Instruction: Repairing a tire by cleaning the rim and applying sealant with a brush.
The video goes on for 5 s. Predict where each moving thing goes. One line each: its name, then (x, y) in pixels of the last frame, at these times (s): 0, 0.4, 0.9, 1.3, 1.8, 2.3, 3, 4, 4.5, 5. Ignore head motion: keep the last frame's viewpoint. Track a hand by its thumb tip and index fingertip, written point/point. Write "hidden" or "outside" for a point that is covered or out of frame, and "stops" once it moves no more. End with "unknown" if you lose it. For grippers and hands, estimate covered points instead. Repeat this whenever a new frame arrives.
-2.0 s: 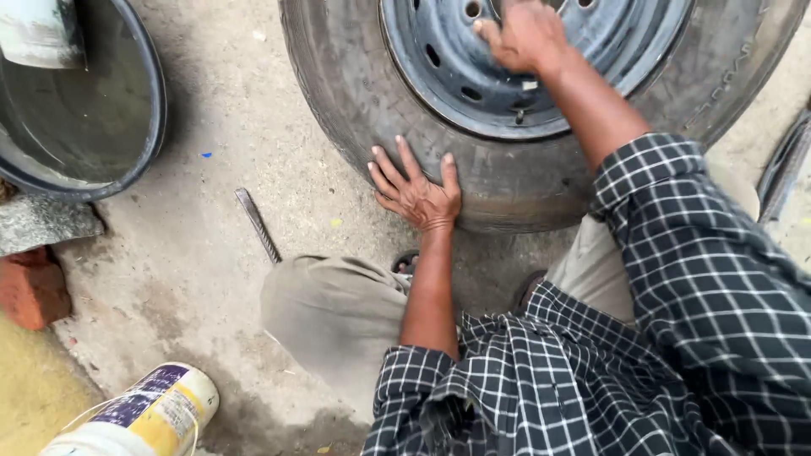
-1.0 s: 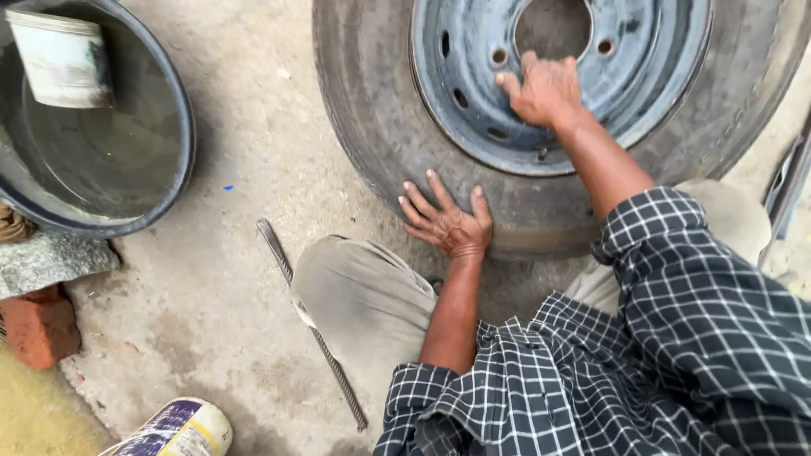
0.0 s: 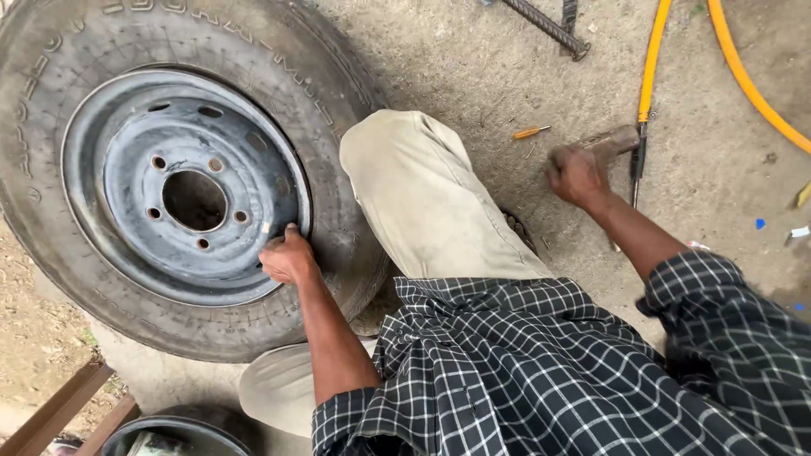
small yellow-handled valve tool: (528, 132) (518, 151) (459, 155) (405, 159) (325, 165) (316, 211) (317, 214) (301, 203) stops
left hand: (297, 225)/(291, 239) (294, 236)/(287, 248) (298, 234)/(286, 234) (300, 247)/(280, 242) (297, 257)/(275, 249) (300, 254)/(274, 247) (301, 252)/(278, 245) (295, 254)/(284, 242) (294, 252)/(282, 242) (291, 247)/(287, 241)
right hand: (550, 167)/(554, 163) (526, 155)/(525, 142) (533, 136)/(530, 125) (538, 129)/(538, 121) (298, 204)/(296, 202) (291, 237)/(283, 241) (293, 238)/(290, 239) (271, 228)/(266, 221) (268, 242)/(256, 235) (274, 244)/(281, 231)

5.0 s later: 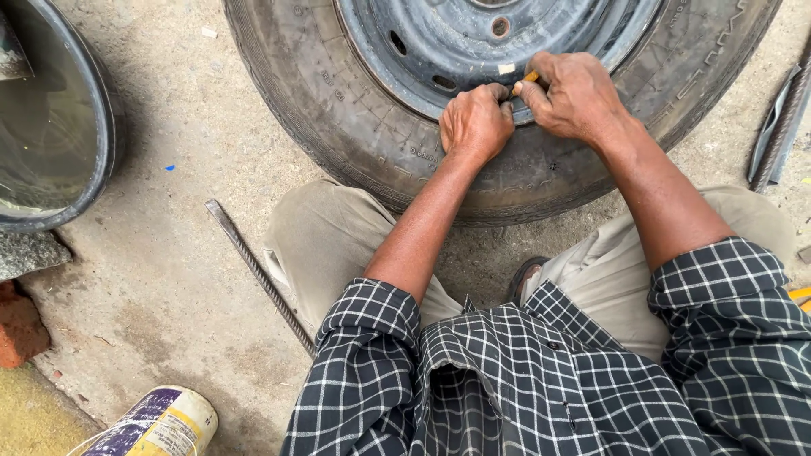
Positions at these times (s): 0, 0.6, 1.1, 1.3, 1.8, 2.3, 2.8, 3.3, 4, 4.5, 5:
small yellow-handled valve tool: (528, 80) (516, 82) (505, 83) (501, 84) (501, 83) (501, 83) (502, 85) (502, 87) (510, 79) (515, 73) (517, 76)
left hand: (511, 103)/(509, 92) (506, 100)/(502, 95) (500, 102)/(490, 98) (495, 93)/(493, 87) (490, 99)/(495, 93) (491, 96)/(488, 91) (488, 97)/(487, 91) (488, 97)/(487, 92) (493, 93)/(490, 85) (497, 95)/(496, 86) (497, 96)/(496, 86)
right hand: (521, 85)/(541, 83) (507, 93)/(526, 79) (504, 83)/(526, 71) (505, 78)/(515, 68) (499, 80)/(516, 69) (494, 89)/(514, 70) (499, 82)/(514, 75) (496, 89)/(515, 73) (495, 88)/(516, 67) (507, 81)/(519, 75) (511, 82)/(513, 74)

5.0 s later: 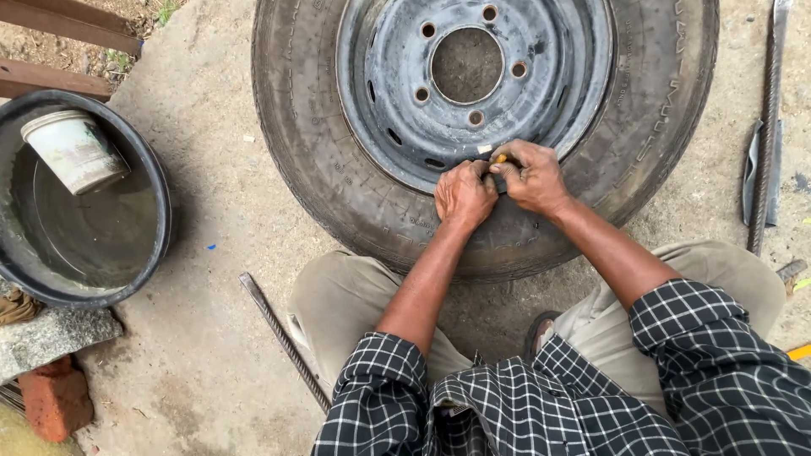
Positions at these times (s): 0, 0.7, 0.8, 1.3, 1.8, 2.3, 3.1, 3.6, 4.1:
small yellow-handled valve tool: (501, 160) (499, 163) (499, 162) (497, 158) (495, 155) (588, 115) (578, 111) (679, 269) hidden
left hand: (488, 175)/(487, 167) (489, 178)/(486, 171) (489, 177)/(485, 173) (486, 173)/(482, 172) (484, 174)/(481, 172) (460, 163)/(446, 162) (456, 161)/(440, 168) (466, 156)/(439, 159) (475, 156)/(449, 146)
right hand: (497, 164)/(497, 158) (494, 166)/(490, 160) (493, 164)/(490, 159) (487, 161)/(490, 156) (493, 152)/(492, 147) (577, 121)/(592, 105) (576, 118)/(593, 103) (682, 279)/(683, 272) (724, 232)/(742, 223)

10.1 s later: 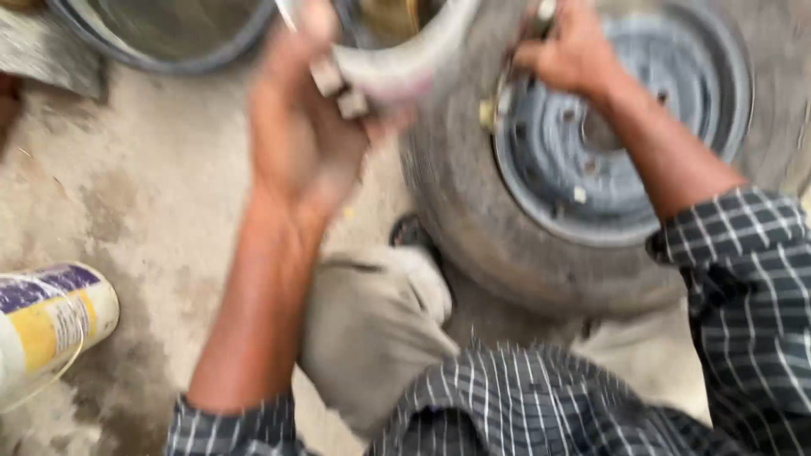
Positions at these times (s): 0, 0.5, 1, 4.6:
white plastic sealant tub: (378, 38) (310, 141) (346, 166) (430, 216)
paintbrush with worn red handle: (513, 70) (675, 128) outside (788, 119)
left hand: (310, 60)/(346, 36) (290, 198)/(308, 138) (327, 201)/(307, 123) (409, 313)/(384, 189)

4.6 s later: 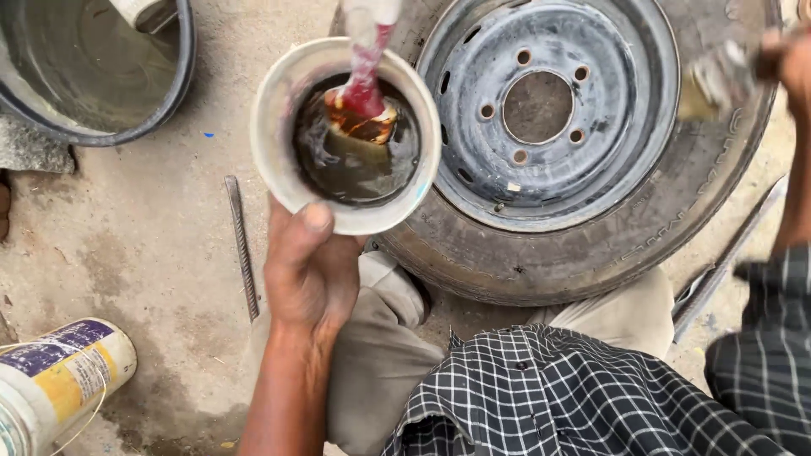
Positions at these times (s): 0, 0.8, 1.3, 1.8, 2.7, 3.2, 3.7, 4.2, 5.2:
white plastic sealant tub: (347, 137) (410, 171) (172, 305) (200, 377) hidden hidden hidden hidden (231, 343)
paintbrush with worn red handle: (732, 72) (429, 148) (161, 304) (155, 377) hidden hidden hidden hidden hidden
left hand: (321, 208)/(315, 128) (367, 234)/(354, 166) (155, 354)/(155, 320) (189, 394)/(196, 382) (483, 178)/(450, 163) (527, 193)/(501, 171) (511, 178)/(490, 172) (527, 179)/(510, 173) (502, 167)/(508, 144)

